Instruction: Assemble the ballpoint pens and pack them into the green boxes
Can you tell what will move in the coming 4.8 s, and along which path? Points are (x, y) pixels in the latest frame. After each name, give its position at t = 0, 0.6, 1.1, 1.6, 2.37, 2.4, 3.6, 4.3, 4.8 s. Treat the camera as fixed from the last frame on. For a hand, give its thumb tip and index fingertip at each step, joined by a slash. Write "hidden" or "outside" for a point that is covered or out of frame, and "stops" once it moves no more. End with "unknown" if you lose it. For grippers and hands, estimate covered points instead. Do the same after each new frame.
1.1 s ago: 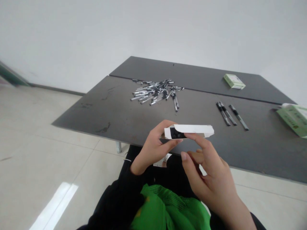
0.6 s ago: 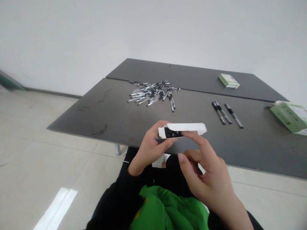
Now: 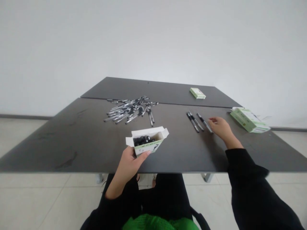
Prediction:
open green and white pen box: (147, 142) (147, 142) (146, 142) (139, 143) (165, 139) (166, 139) (163, 144) stops
clear pen with black grip: (204, 123) (204, 115) (204, 108) (195, 103) (209, 143) (209, 144) (169, 165) (165, 175) (173, 167)
clear and black pen cap: hidden (192, 108) (192, 108) (187, 104) (194, 139) (194, 139) (148, 144) (156, 164) (168, 158)
left hand: (149, 150)/(148, 147) (148, 151)/(148, 149) (148, 150)/(149, 149) (148, 151)/(147, 146) (164, 139)/(163, 135) (164, 139)/(163, 135) (146, 139)/(149, 147) (160, 150)/(162, 164) (169, 140)/(172, 134)
right hand: (209, 120)/(208, 121) (204, 116)/(204, 116) (199, 112)/(199, 111) (188, 104)/(188, 109) (196, 138)/(192, 137) (196, 139)/(192, 138) (166, 166)/(157, 163) (165, 173)/(163, 182) (171, 167)/(168, 169)

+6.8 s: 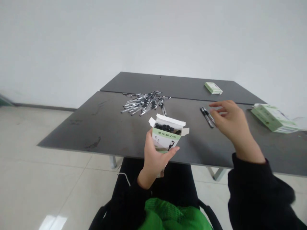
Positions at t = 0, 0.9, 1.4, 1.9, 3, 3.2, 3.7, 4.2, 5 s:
open green and white pen box: (166, 135) (175, 137) (175, 139) (174, 139) (174, 139) (175, 138) (175, 139) (173, 138) (182, 138)
clear pen with black grip: (207, 118) (230, 106) (215, 99) (191, 120) hidden hidden hidden hidden hidden
clear pen with black grip: (210, 116) (210, 116) hidden hidden (212, 112) (242, 102) (196, 114) (178, 130) hidden
left hand: (176, 148)/(158, 130) (174, 151)/(163, 137) (177, 152)/(165, 142) (176, 151)/(165, 142) (175, 151)/(164, 142) (175, 151)/(164, 141) (176, 151)/(165, 141) (175, 150)/(165, 140) (179, 151)/(172, 139)
right hand: (212, 112)/(208, 109) (220, 102)/(219, 104) (196, 113)/(209, 90) (184, 130)/(189, 101) (212, 114)/(210, 112) (232, 106)/(233, 97) (188, 123)/(183, 116) (184, 136)/(175, 117) (185, 148)/(197, 129)

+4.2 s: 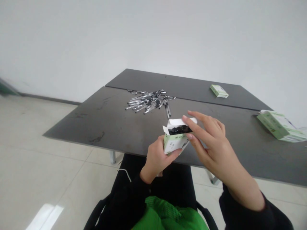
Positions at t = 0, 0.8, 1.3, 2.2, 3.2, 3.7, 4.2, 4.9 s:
open green and white pen box: (177, 137) (186, 138) (214, 130) hidden hidden hidden hidden (215, 124)
clear pen barrel with black grip: hidden hidden hidden hidden (124, 92) (124, 93) (121, 92) (155, 101)
left hand: (178, 149)/(168, 139) (182, 151)/(175, 138) (175, 132)/(174, 130) (170, 113)/(167, 112) (122, 95)/(125, 99) (122, 95)/(125, 99) (123, 94)/(123, 99) (159, 102)/(158, 110)
right hand: (191, 136)/(183, 117) (189, 148)/(203, 130) (214, 128)/(212, 124) unknown

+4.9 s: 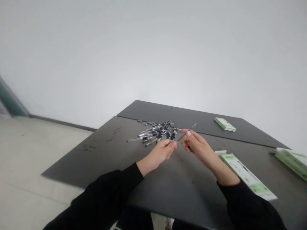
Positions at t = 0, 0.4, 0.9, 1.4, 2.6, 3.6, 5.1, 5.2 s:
clear pen barrel with black grip: (172, 139) (180, 152) (181, 155) (182, 157) (183, 157) (171, 142) (181, 154) (181, 155)
thin ink refill: (187, 133) (214, 138) (209, 142) (208, 143) (209, 145) hidden hidden hidden
left hand: (177, 141)/(174, 148) (184, 154)/(183, 162) (185, 159)/(185, 167) (186, 161)/(185, 169) (187, 161)/(185, 171) (174, 146)/(174, 154) (183, 157)/(182, 167) (183, 157)/(182, 168)
right hand: (186, 131)/(182, 134) (219, 130)/(211, 139) (214, 135)/(208, 143) (211, 137)/(205, 146) (215, 136)/(209, 145) (194, 127)/(188, 126) (194, 145)/(191, 143) (193, 146)/(191, 144)

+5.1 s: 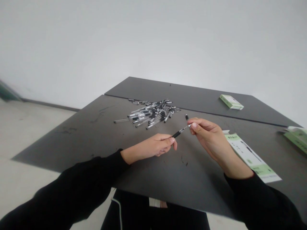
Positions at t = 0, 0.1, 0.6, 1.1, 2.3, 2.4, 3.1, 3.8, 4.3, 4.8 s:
clear pen barrel with black grip: (175, 135) (175, 136) (175, 136) (175, 136) (176, 132) (173, 135) (172, 129) (159, 120) (161, 121) (161, 122)
small metal pen tip: (190, 125) (190, 126) (191, 126) (183, 131) (186, 126) (186, 128) (183, 125) hidden hidden hidden
left hand: (176, 139)/(174, 149) (176, 139)/(175, 150) (176, 139)/(176, 149) (174, 134)/(174, 147) (175, 133)/(169, 134) (172, 127)/(171, 136) (168, 127)/(165, 137) (158, 120)/(162, 124) (161, 121)/(165, 126) (161, 122)/(166, 128)
right hand: (191, 124)/(188, 122) (190, 125)/(187, 124) (191, 124)/(189, 124) (183, 130)/(180, 129) (186, 125)/(185, 126) (186, 125)/(184, 127) (181, 123)/(180, 122) (171, 118)/(170, 117) (177, 116)/(177, 113) (176, 116)/(174, 115)

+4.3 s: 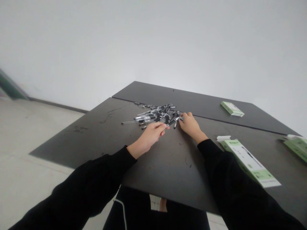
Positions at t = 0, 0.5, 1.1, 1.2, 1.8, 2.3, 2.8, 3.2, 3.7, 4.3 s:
open green and white pen box: (249, 162) (249, 162) (249, 162) (249, 162) (249, 162) (249, 162) (256, 168) (238, 158) (237, 159) (226, 169)
clear pen barrel with black grip: (166, 125) (167, 126) (176, 130) (175, 129) (175, 129) (187, 127) outside outside outside outside
clear and black pen cap: hidden hidden (191, 118) (191, 118) (184, 124) (203, 120) outside hidden outside outside
clear pen with black grip: (176, 123) (174, 122) (184, 126) stops
left hand: (166, 125)/(170, 130) (167, 126)/(171, 131) (172, 129)/(174, 134) (172, 129)/(175, 134) (172, 129)/(173, 134) (177, 126)/(179, 132) (262, 156)/(224, 142) (253, 169)/(226, 141) (228, 178)/(223, 144) (216, 183)/(210, 150)
right hand: (181, 121)/(180, 118) (179, 121)/(177, 120) (193, 115)/(193, 115) (193, 116)/(193, 117) (183, 124)/(183, 124) (202, 121)/(199, 121) outside outside outside outside

